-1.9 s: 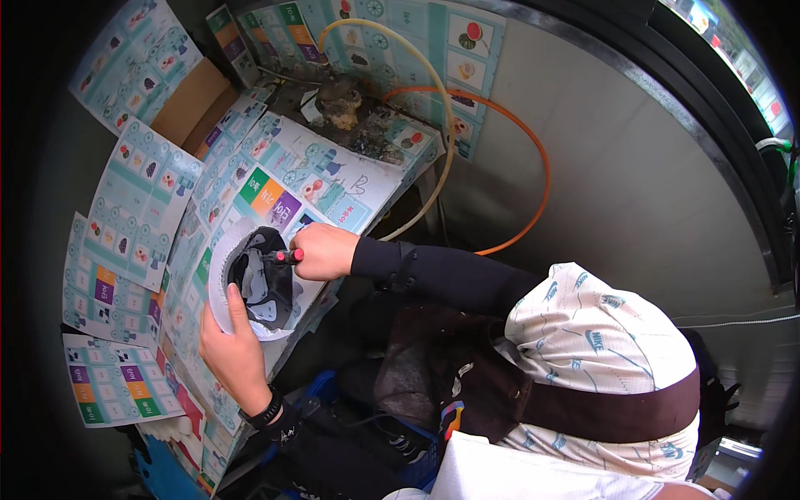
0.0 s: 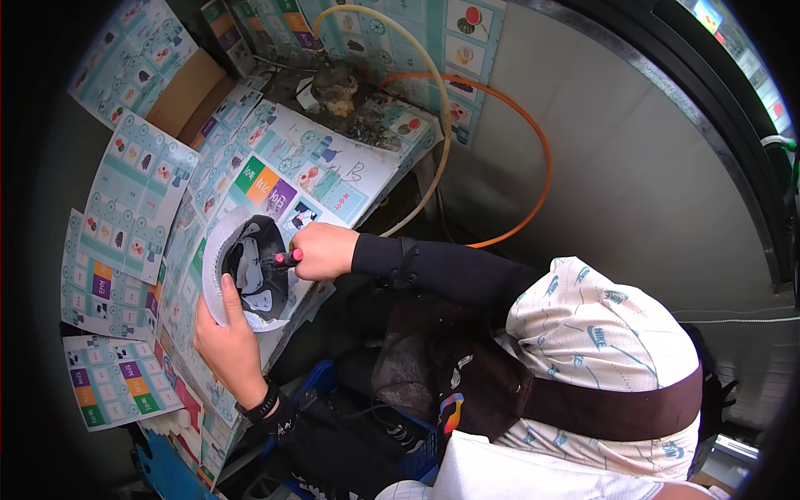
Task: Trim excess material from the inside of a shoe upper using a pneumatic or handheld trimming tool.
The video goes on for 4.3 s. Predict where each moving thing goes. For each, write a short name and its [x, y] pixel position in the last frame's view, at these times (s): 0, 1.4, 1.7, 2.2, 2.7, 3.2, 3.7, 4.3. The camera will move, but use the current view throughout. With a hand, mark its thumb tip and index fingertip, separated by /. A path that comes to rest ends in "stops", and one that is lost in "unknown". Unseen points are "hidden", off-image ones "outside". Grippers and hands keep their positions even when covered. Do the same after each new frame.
black and white shoe upper: [248, 269] [247, 268] [242, 271] [242, 270] [242, 274] [243, 272] [235, 261] [226, 249]
black pneumatic tool with red knobs: [284, 259] [298, 254] [296, 258] [301, 253] [300, 263] [297, 259] [319, 200] [298, 212]
left hand: [225, 274]/[218, 279] [228, 273]/[216, 274] [227, 274]/[216, 275] [228, 276]/[216, 275] [227, 276]/[216, 275] [226, 278]/[217, 279] [234, 267]/[236, 279] [233, 257]/[229, 273]
right hand: [308, 263]/[313, 259] [315, 263]/[323, 257] [315, 265]/[323, 259] [318, 264]/[319, 255] [320, 272]/[323, 266] [316, 271]/[320, 265] [315, 227]/[304, 228] [307, 222]/[316, 222]

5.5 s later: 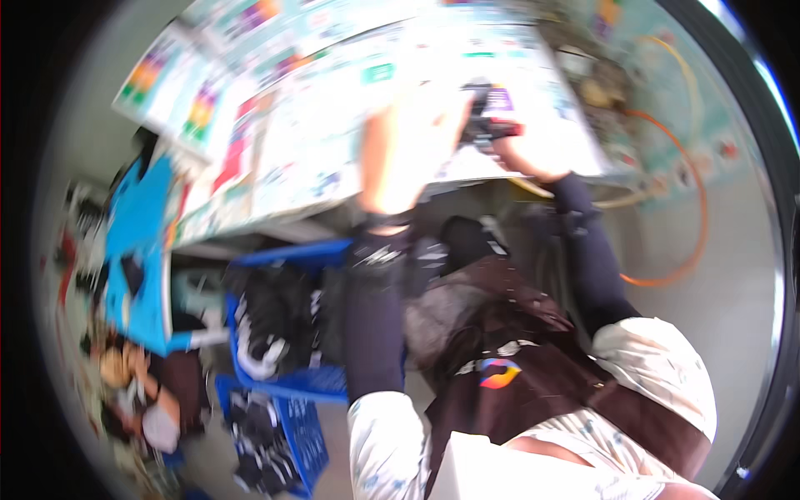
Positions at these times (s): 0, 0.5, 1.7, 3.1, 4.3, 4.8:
black and white shoe upper: [465, 112] [485, 112] [483, 111] [484, 108] [490, 101] [500, 105]
black pneumatic tool with red knobs: [491, 130] [515, 119] [499, 126] [505, 113] [534, 132] [517, 129]
left hand: [481, 98]/[463, 103] [478, 92]/[463, 80] [476, 86]/[448, 80] [478, 72]/[444, 74] [511, 66]/[467, 71] [509, 74]/[473, 75]
right hand: [504, 125]/[506, 136] [512, 132]/[514, 134] [509, 142]/[510, 143] [514, 130]/[514, 133] [537, 140]/[534, 137] [530, 148]/[527, 147]

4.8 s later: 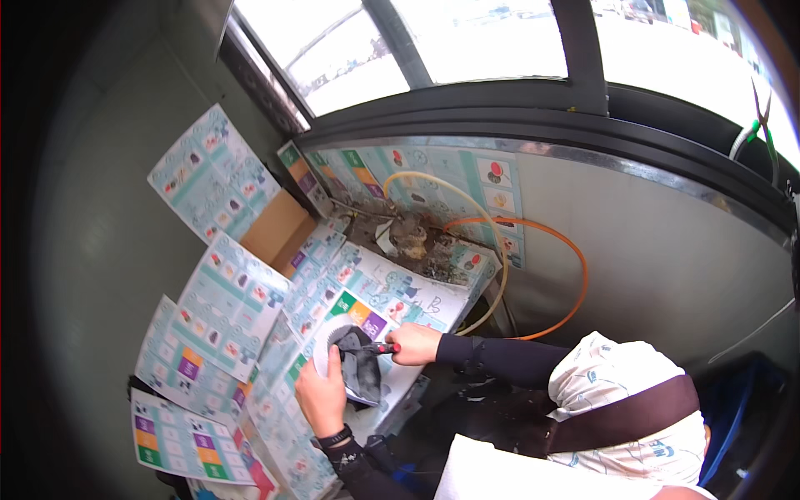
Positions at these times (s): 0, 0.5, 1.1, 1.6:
black pneumatic tool with red knobs: [382, 347] [379, 342] [366, 346] [380, 342]
right hand: [400, 349]/[399, 348] [391, 345]/[395, 344] [383, 353]/[386, 352] [387, 347]/[392, 345]

